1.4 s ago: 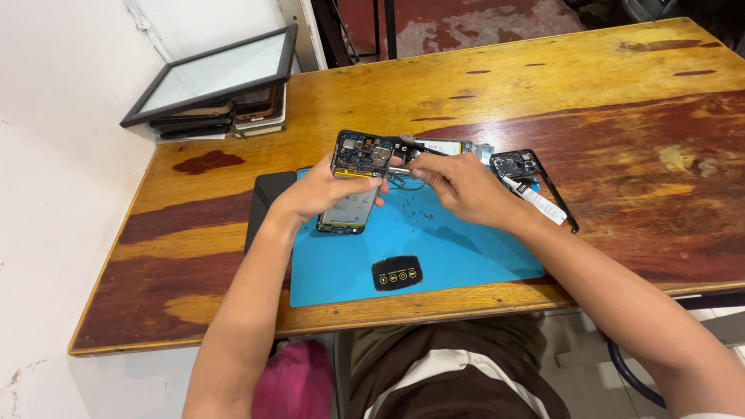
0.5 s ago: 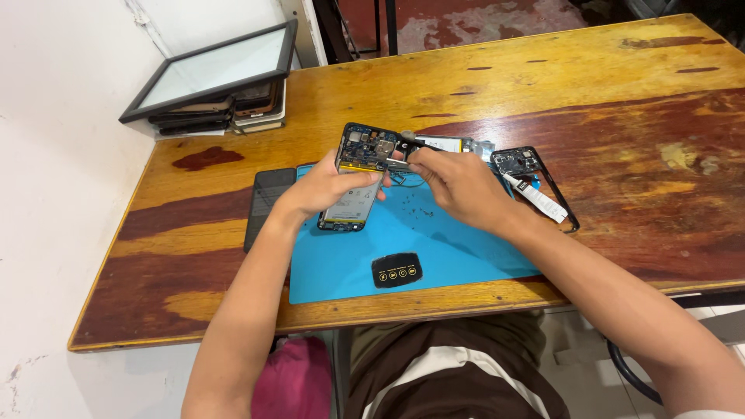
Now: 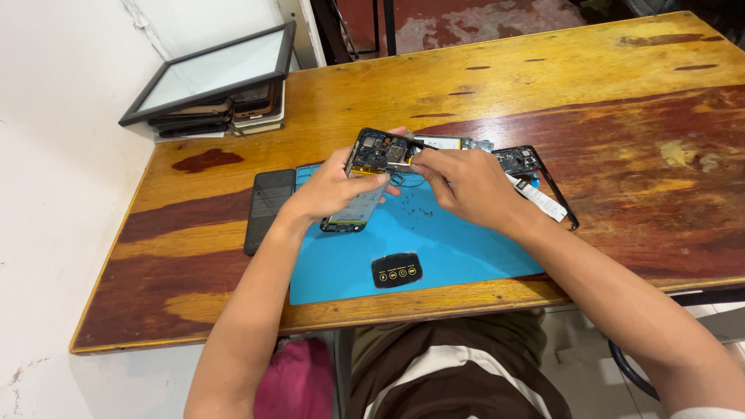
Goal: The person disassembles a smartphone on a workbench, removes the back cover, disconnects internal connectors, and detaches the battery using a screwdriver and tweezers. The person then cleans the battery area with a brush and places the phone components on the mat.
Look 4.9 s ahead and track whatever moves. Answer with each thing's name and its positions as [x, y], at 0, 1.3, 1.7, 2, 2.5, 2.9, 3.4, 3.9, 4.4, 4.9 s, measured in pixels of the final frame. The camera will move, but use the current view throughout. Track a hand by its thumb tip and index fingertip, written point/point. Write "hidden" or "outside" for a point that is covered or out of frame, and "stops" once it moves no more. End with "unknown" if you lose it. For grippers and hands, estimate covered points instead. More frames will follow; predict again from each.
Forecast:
slim silver metal tool: [409, 166] [417, 154] [414, 180] [405, 189] [405, 192] [421, 164] [421, 187] [457, 157] [453, 155] [443, 168]
black-handled cleaning brush: [426, 145] [426, 145] [426, 145] [426, 145] [426, 145] [426, 145] [426, 145] [440, 161] [412, 159] [409, 169]
left hand: [386, 180]/[401, 150] [367, 151]/[391, 128] [369, 157]/[382, 153] [372, 160]/[378, 154] [371, 168]/[381, 155] [367, 159]/[384, 139] [354, 135]/[381, 122] [369, 158]/[382, 125] [341, 125]/[386, 125] [350, 133]/[386, 126]
right hand: [420, 170]/[417, 165] [424, 154]/[427, 160] [407, 196]/[391, 157] [403, 206]/[383, 155] [405, 203]/[385, 162] [422, 179]/[411, 159] [427, 201]/[430, 189] [467, 166]/[464, 153] [440, 161]/[437, 156] [436, 176]/[433, 175]

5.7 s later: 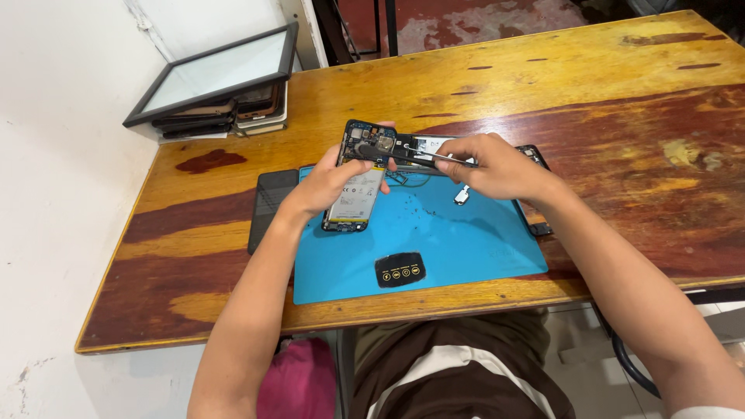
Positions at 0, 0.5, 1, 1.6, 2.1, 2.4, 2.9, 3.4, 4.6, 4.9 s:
slim silver metal tool: [443, 158] [459, 155] [473, 151] [478, 152] [478, 151] [464, 154] [461, 148] [451, 161] [465, 147] [424, 200]
black-handled cleaning brush: [413, 159] [422, 161] [437, 159] [439, 161] [438, 159] [431, 163] [424, 150] [420, 167] [423, 150] [398, 211]
left hand: [371, 165]/[389, 131] [371, 170]/[393, 129] [374, 174]/[386, 126] [375, 171]/[386, 129] [375, 170]/[383, 128] [376, 171]/[387, 127] [363, 160]/[386, 134] [362, 172]/[387, 140] [347, 141]/[380, 126] [330, 126]/[371, 122]
right hand: [439, 168]/[434, 168] [450, 164]/[447, 160] [465, 162]/[464, 159] [473, 160]/[471, 152] [467, 160]/[470, 159] [460, 166]/[461, 161] [453, 162]/[452, 164] [445, 171]/[443, 166] [458, 160]/[457, 153] [427, 208]/[423, 201]

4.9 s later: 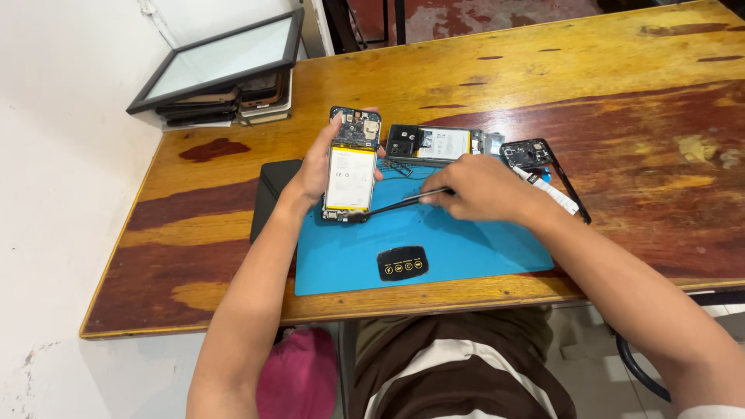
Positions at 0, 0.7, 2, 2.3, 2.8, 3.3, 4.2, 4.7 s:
opened smartphone with exposed battery and blue circuit board: [352, 164] [352, 164] [341, 152] [341, 150] [331, 146] [334, 149] [331, 148] [337, 149]
slim silver metal tool: [428, 193] [442, 203] [417, 182] [417, 178] [420, 211] [428, 175] stops
black-handled cleaning brush: [402, 204] [417, 215] [417, 230] [417, 230] [419, 226] [423, 179] [424, 175] [415, 183]
left hand: [335, 115]/[377, 112] [341, 115]/[377, 117] [309, 114]/[343, 103] [306, 111]/[343, 103] [290, 106]/[331, 100] [296, 104]/[339, 107] [296, 98]/[344, 105] [307, 102]/[349, 105]
right hand: [432, 201]/[427, 194] [442, 216]/[442, 207] [420, 189]/[425, 187] [419, 185]/[426, 187] [433, 231]/[432, 215] [434, 189]/[434, 175] [431, 186]/[432, 171] [426, 190]/[428, 174]

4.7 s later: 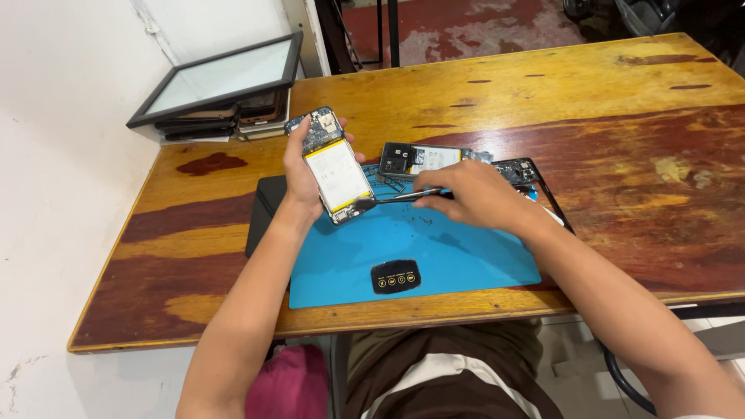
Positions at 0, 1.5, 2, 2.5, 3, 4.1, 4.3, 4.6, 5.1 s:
opened smartphone with exposed battery and blue circuit board: [332, 165] [345, 168] [356, 175] [366, 179] [366, 181] [376, 190] stops
slim silver metal tool: [419, 193] [420, 239] [418, 212] [404, 216] [394, 232] [410, 209] [403, 206] [411, 207] [403, 225]
black-handled cleaning brush: [407, 199] [413, 257] stops
left hand: [304, 120]/[344, 123] [323, 123]/[357, 128] [326, 129]/[365, 134] [330, 132]/[370, 141] [327, 131]/[370, 144] [366, 149]/[402, 149] [369, 154]/[402, 150] [365, 152]/[400, 152] [366, 154]/[397, 154]
right hand: [419, 206]/[420, 191] [426, 258]/[431, 245] [417, 233]/[419, 212] [418, 216]/[407, 202] [424, 221]/[404, 200] [397, 219]/[387, 163] [397, 216]/[388, 166] [402, 223]/[387, 169] [387, 236]/[387, 167]

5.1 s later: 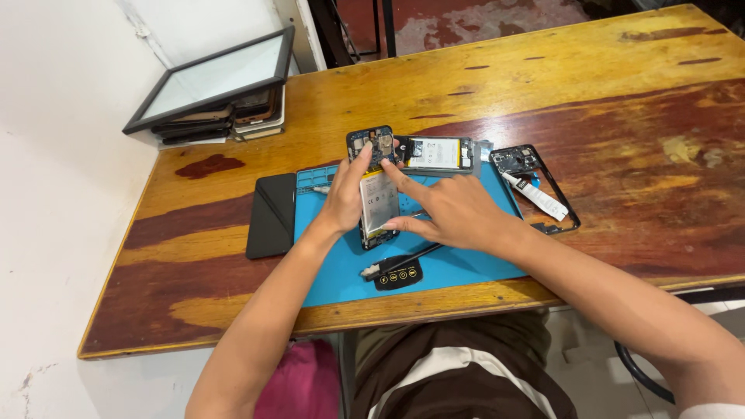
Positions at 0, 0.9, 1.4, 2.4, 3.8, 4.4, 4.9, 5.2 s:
opened smartphone with exposed battery and blue circuit board: [376, 187] [377, 188] [383, 188] [378, 189] [404, 188] stops
slim silver metal tool: [404, 219] [400, 223] [399, 221] [398, 229] [430, 198] stops
left hand: [363, 148]/[396, 147] [355, 141]/[396, 143] [363, 146]/[405, 147] [350, 140]/[400, 144] [376, 199]/[384, 179] [376, 191]/[378, 182] [379, 188]/[384, 177] [384, 190]/[383, 180]
right hand: [389, 230]/[386, 161] [386, 241]/[381, 166] [388, 237]/[381, 165] [384, 247]/[381, 165] [434, 221]/[409, 154] [439, 220]/[408, 151] [443, 217]/[409, 150] [445, 217]/[412, 149]

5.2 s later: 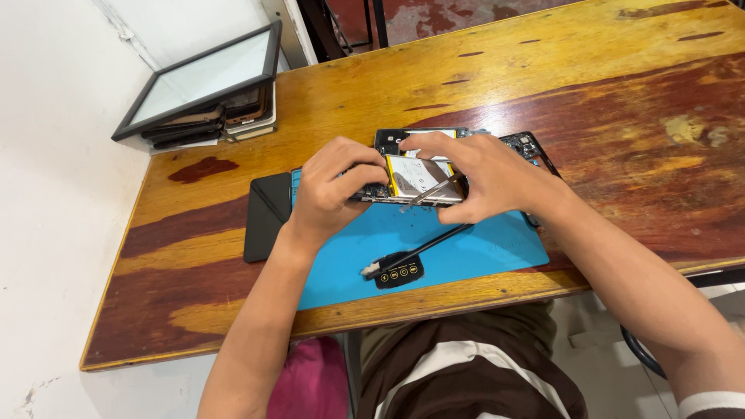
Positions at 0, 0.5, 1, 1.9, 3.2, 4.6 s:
left hand: [381, 185]/[379, 176] [384, 187]/[384, 179] [390, 186]/[381, 177] [392, 195]/[388, 184] [393, 197]/[386, 182] [388, 183]/[382, 159]

